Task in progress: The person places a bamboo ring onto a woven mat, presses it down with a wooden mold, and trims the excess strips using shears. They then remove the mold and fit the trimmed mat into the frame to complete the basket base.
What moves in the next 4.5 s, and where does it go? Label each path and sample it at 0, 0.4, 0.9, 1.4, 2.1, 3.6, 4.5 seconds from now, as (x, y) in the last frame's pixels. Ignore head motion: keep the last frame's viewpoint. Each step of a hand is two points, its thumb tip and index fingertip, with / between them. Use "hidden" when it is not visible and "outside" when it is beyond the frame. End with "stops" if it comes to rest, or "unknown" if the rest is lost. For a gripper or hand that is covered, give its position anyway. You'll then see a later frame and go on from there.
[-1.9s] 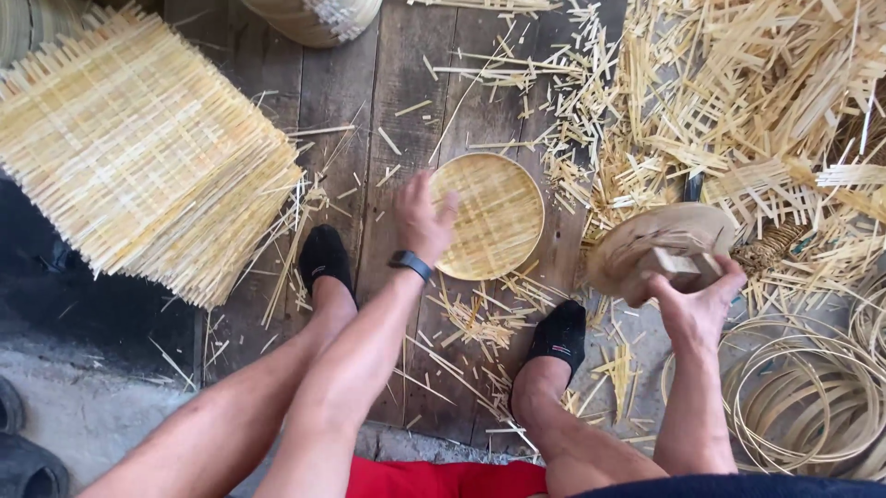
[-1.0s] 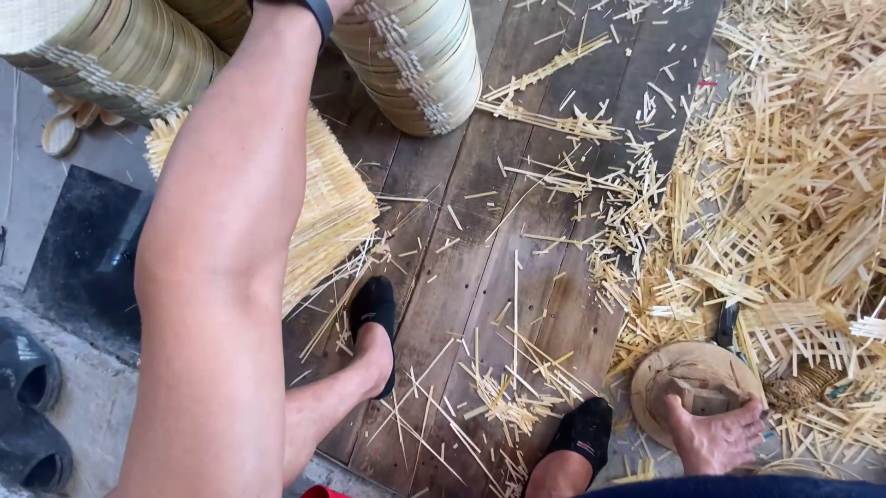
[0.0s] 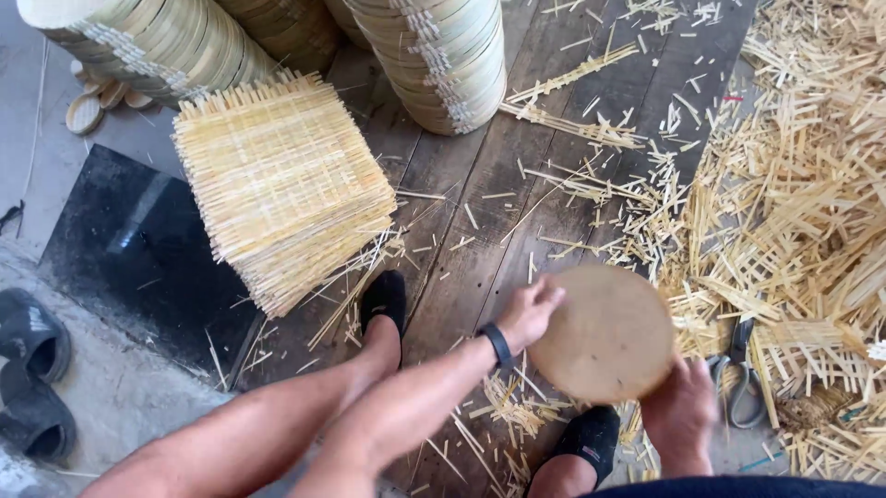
round wooden mold: (601, 333) (567, 326) (563, 309) hidden hidden hidden hidden
woven bamboo mat: (277, 166) (272, 182) (214, 120) (584, 300) (590, 309) (585, 318) (585, 318)
bamboo ring: hidden hidden hidden hidden hidden (641, 451) (611, 355)
left hand: (558, 285)/(548, 272) (383, 212)/(383, 172) (245, 130)/(250, 141) (552, 364)/(560, 340) (536, 298)/(527, 277) (633, 284)/(621, 355) (588, 253)/(569, 275)
right hand: (680, 361)/(653, 335) (603, 356)/(594, 356) (632, 353)/(618, 353) (628, 336)/(631, 327) (759, 442)/(790, 446) (627, 358)/(642, 352) (723, 324)/(701, 347)

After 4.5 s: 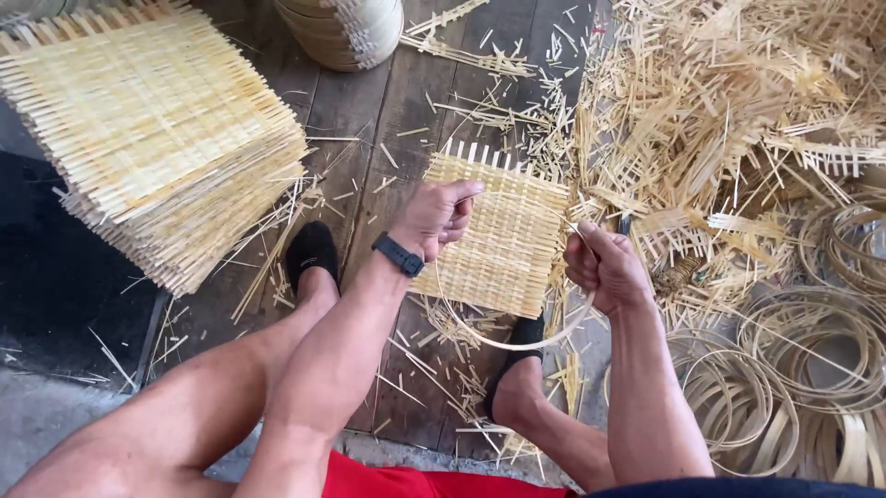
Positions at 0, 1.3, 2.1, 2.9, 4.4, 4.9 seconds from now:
round wooden mold: hidden hidden hidden hidden (455, 217) (461, 233)
woven bamboo mat: (491, 235) (491, 235) (491, 219) (494, 193) (524, 184) (520, 202)
bamboo ring: (509, 266) (474, 240) (471, 247) (475, 244) (455, 218) (461, 235)
metal shears: (624, 227) (624, 227) (624, 227) (624, 227) (586, 264) (537, 262)
left hand: (477, 176)/(464, 200) (418, 223)/(413, 218) (430, 222)/(425, 208) (484, 174)/(483, 177) (475, 247)/(485, 194) (480, 261)/(466, 198)
right hand: (587, 218)/(574, 242) (529, 242)/(538, 237) (483, 264)/(503, 235) (507, 185)/(507, 187) (571, 295)/(579, 287) (533, 290)/(556, 276)

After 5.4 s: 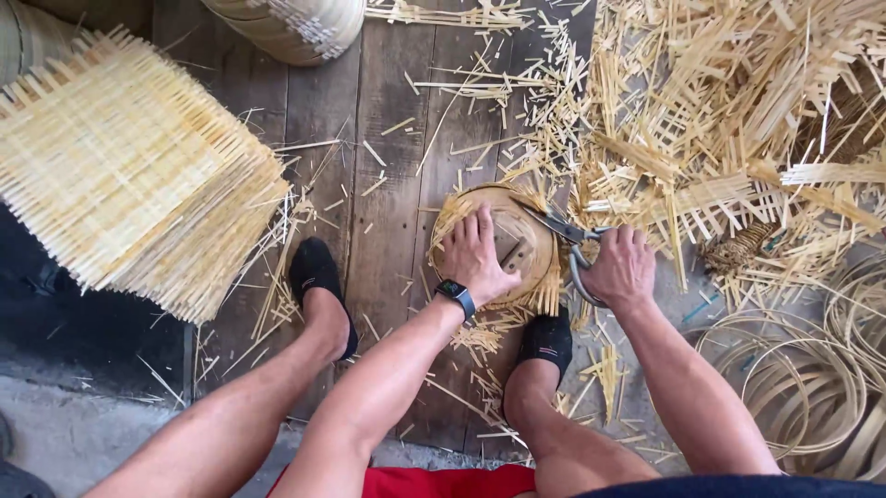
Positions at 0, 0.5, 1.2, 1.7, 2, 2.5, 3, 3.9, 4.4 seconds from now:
woven bamboo mat: (496, 250) (492, 249) (495, 250) (496, 249) (493, 249) (497, 247) (493, 245) (483, 241) (483, 236)
left hand: (512, 271)/(480, 199) (489, 285)/(508, 207) (520, 275)/(480, 200) (516, 278)/(486, 198) (503, 289)/(498, 201) (485, 296)/(517, 211) (524, 277)/(516, 212) (508, 274)/(500, 220) (507, 269)/(489, 199)

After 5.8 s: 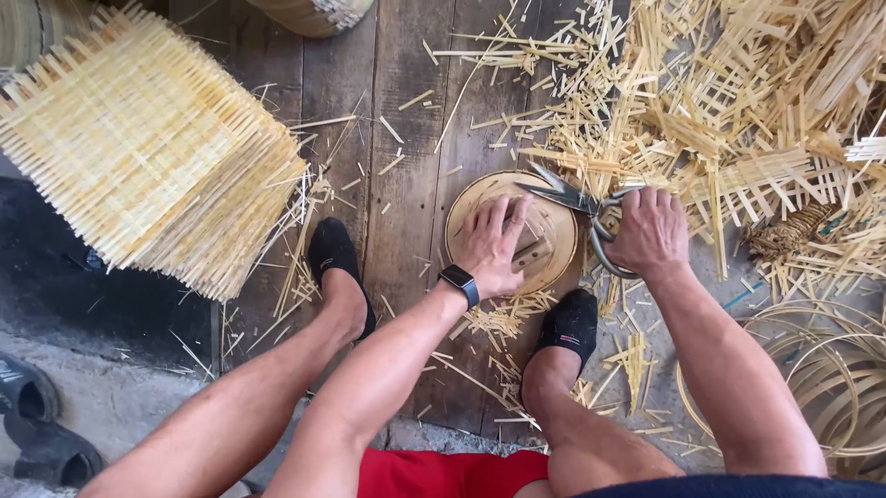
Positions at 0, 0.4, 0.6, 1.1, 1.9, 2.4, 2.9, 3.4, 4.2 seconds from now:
round wooden mold: (511, 232) (508, 239) (509, 240) (509, 245) (516, 249) (521, 255) (509, 235) (510, 232) (562, 260)
woven bamboo mat: (511, 232) (508, 239) (509, 240) (509, 245) (516, 249) (521, 255) (509, 235) (510, 232) (515, 221)
bamboo ring: (511, 232) (508, 239) (509, 240) (509, 245) (516, 249) (521, 255) (509, 235) (510, 232) (515, 221)
metal shears: (588, 209) (589, 210) (619, 213) (611, 227) (684, 203) (686, 212) stops
left hand: (518, 271)/(520, 191) (496, 282)/(535, 199) (499, 286)/(540, 208) (500, 296)/(555, 238) (541, 181)/(526, 181) (553, 201)/(541, 197) (458, 216)/(452, 211) (476, 275)/(476, 265) (482, 213)/(488, 199)
right hand: (596, 232)/(639, 207) (592, 229)/(634, 206) (614, 230)/(647, 234) (621, 238)/(645, 233) (637, 249)/(660, 234) (575, 255)/(582, 262) (564, 251)/(586, 240) (549, 277)/(548, 281) (597, 265)/(582, 242)

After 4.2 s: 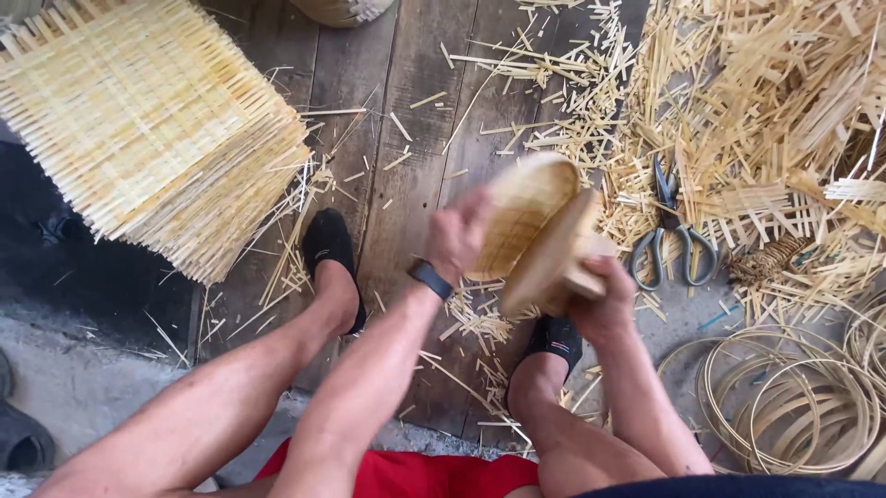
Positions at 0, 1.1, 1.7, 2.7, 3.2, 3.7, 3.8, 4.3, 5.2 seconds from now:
round wooden mold: (556, 256) (651, 280) (660, 278) (510, 224) (510, 218) hidden hidden hidden hidden
woven bamboo mat: (136, 108) (136, 108) (136, 108) (114, 160) (100, 147) (496, 219) (528, 223) (525, 203) (534, 192)
left hand: (485, 204)/(489, 192) outside outside (221, 187)/(179, 150) (123, 175)/(117, 174) (464, 293)/(476, 272) (493, 304)/(502, 284) (453, 204)/(447, 195) (501, 177)/(489, 158)
right hand: (591, 262)/(576, 241) (626, 289)/(683, 265) (637, 290)/(691, 264) (560, 268)/(547, 279) (562, 268)/(549, 273) (630, 241)/(597, 236) (597, 243)/(589, 234) (582, 231)/(587, 225) (817, 421)/(814, 417)

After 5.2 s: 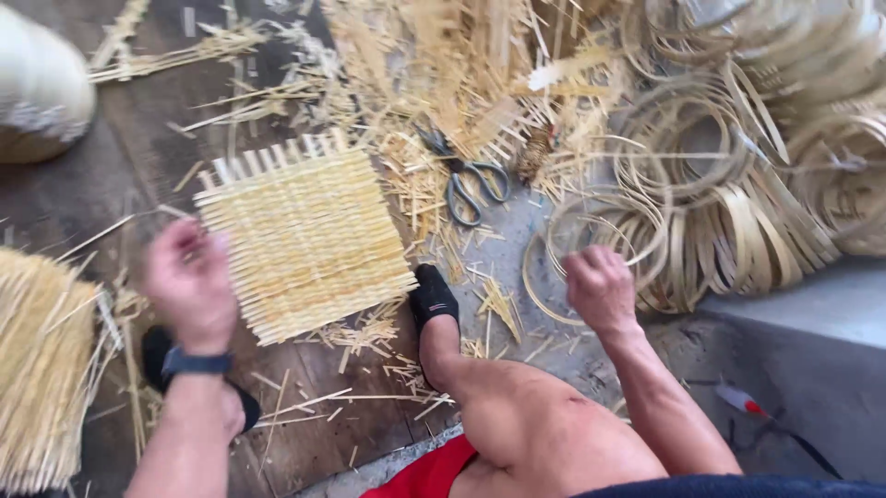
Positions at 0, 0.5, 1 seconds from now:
bamboo ring: (609, 214) (361, 245) (391, 118)
left hand: (226, 238)/(203, 228) (285, 213)/(304, 214) (305, 268)/(308, 248)
right hand: (568, 265)/(565, 264) (339, 224)/(307, 167) (432, 112)/(432, 91)

